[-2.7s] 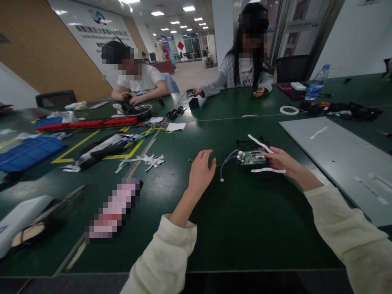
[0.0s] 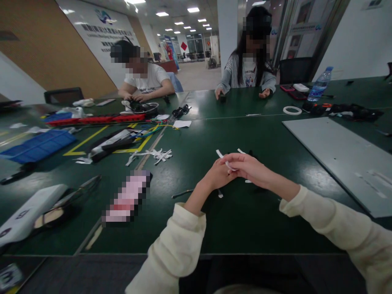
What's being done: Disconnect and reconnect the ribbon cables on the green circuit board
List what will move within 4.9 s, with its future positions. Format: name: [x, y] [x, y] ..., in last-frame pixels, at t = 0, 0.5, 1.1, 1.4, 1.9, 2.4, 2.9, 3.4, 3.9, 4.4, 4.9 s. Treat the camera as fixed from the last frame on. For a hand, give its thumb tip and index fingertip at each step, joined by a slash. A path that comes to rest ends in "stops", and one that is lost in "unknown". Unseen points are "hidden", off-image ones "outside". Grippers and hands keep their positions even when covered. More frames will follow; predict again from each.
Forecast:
green circuit board in black bracket with cables: [247, 167] [247, 167] [247, 167] [246, 168] [245, 167] [244, 162] [243, 157] [243, 152] [245, 153] [243, 153] [246, 152]
gray metal display panel: [348, 160] [348, 160] [348, 160] [348, 160] [351, 157] [350, 156] [332, 158] [306, 166] [275, 171] [256, 172] [256, 174]
white tape strip: [225, 161] [218, 176] [219, 177] [218, 175] [215, 172] [212, 169] [210, 168] stops
white tape strip: [262, 178] [262, 178] [262, 180] [262, 181] [262, 180] [261, 175] [262, 168] [261, 164] [264, 166] [261, 164] [265, 162]
white tape strip: [242, 152] [242, 152] [242, 152] [254, 159] [255, 158] [256, 151] [256, 145] [254, 141] [256, 142] [252, 140] [255, 139]
left hand: [237, 173]/[240, 165] [233, 174]/[238, 161] [238, 178]/[240, 160] [244, 179]/[242, 160] [242, 176]/[242, 161] [241, 171]/[240, 157] [240, 166]/[239, 153] [238, 163]/[236, 149] [241, 164]/[239, 150] [237, 161]/[235, 148] [239, 161]/[237, 148]
right hand: [228, 166]/[222, 163] [222, 177]/[215, 178] [237, 180]/[227, 182] [288, 138]/[283, 136] [308, 149]/[311, 146] [293, 153]/[300, 144] [284, 167]/[286, 150] [279, 196]/[270, 169] [273, 223]/[252, 193] [265, 230]/[241, 203] [264, 231]/[241, 204]

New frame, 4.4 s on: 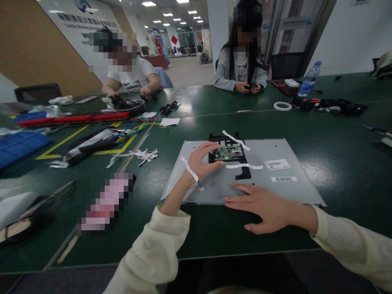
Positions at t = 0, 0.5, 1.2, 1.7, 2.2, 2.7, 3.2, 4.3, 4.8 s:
green circuit board in black bracket with cables: [229, 153] [232, 152] [235, 166] [235, 166] [233, 166] [233, 166] [234, 163] stops
white tape strip: [190, 170] [191, 171] [202, 174] [204, 175] [209, 179] [209, 178] [208, 178] [211, 179] [211, 177]
white tape strip: [244, 165] [249, 162] [249, 179] [248, 178] hidden hidden hidden hidden hidden
white tape strip: [236, 140] [238, 139] [240, 157] [233, 153] [237, 152] stops
left hand: [223, 162]/[221, 148] [224, 162]/[222, 148] [230, 175]/[231, 160] [231, 176]/[231, 160] [232, 177]/[229, 157] [230, 175]/[216, 164] [229, 173]/[217, 164] [233, 172]/[222, 156] [233, 171]/[225, 156]
right hand: [250, 234]/[226, 206] [249, 234]/[226, 207] [247, 226]/[228, 213] [247, 165]/[238, 157] [241, 171]/[236, 159] [240, 174]/[235, 161] [240, 173]/[235, 160] [241, 172]/[238, 159] [242, 171]/[239, 159]

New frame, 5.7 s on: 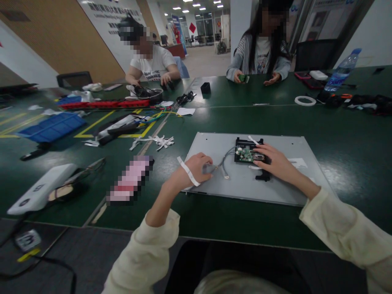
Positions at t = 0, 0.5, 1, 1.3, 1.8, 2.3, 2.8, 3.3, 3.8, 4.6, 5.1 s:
white tape strip: [188, 171] [191, 170] [190, 167] [212, 159] [220, 158] [221, 160] [231, 157] [237, 154] stops
white tape strip: [254, 140] [254, 140] [254, 140] [254, 140] [254, 140] [254, 140] [254, 140] [266, 139] [264, 139] [263, 141] [262, 141]
left hand: [211, 174]/[213, 166] [203, 173]/[210, 170] [205, 168]/[210, 166] [234, 156]/[237, 143] [248, 160]/[244, 140] [247, 163]/[242, 141] [252, 147]/[249, 137] [254, 147]/[255, 140] stops
right hand: [256, 163]/[253, 151] [256, 163]/[253, 151] [256, 162]/[252, 150] [256, 162]/[252, 150] [265, 151]/[263, 140] [268, 152]/[264, 143] [267, 152]/[265, 143] [267, 152]/[264, 144] [269, 150]/[265, 145] [268, 155]/[265, 150] [272, 152]/[267, 152]

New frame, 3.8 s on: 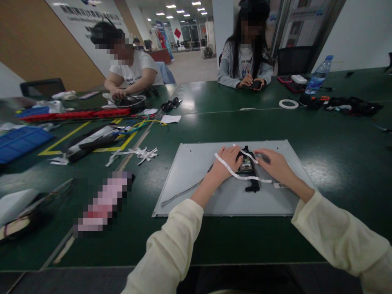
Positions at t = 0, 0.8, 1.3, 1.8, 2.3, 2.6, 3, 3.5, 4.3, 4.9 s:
right hand: [258, 159]/[254, 153] [257, 164]/[253, 159] [260, 161]/[256, 161] [261, 165]/[257, 168] [260, 167]/[257, 169] [259, 169]/[256, 170] [259, 164]/[253, 165] [260, 165]/[258, 168] [259, 181]/[259, 181] [259, 180]/[257, 182]

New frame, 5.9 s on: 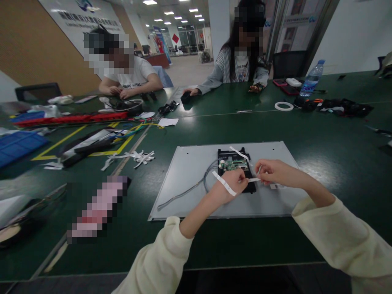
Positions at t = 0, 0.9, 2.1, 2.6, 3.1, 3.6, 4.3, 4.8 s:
white tape strip: [225, 184] [231, 189] [229, 188] [226, 187] [235, 167] [214, 168] [209, 169] [209, 170]
left hand: [247, 180]/[244, 184] [244, 182]/[241, 185] [237, 184]/[234, 187] [236, 189]/[236, 191] [232, 181]/[231, 188] [212, 155]/[213, 162] [206, 161]/[208, 163] [206, 161]/[208, 164]
right hand: [260, 178]/[256, 175] [257, 176]/[255, 174] [257, 170]/[254, 168] [240, 201]/[231, 198] [251, 184]/[243, 183] [227, 183]/[219, 183] [215, 183]/[212, 183] [215, 182]/[212, 183]

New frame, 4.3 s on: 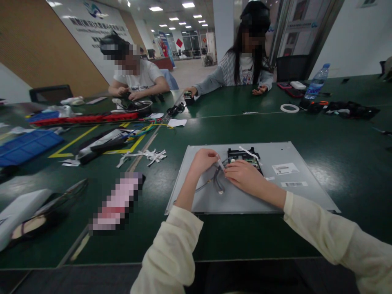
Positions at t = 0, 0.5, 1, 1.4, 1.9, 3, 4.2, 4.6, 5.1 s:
right hand: [228, 178]/[224, 179] [228, 177]/[224, 178] [227, 177]/[225, 179] [228, 176]/[224, 177] [228, 177]/[224, 177] [229, 186]/[225, 185] [228, 195]/[222, 195] [227, 195]/[221, 194] [227, 194]/[219, 193]

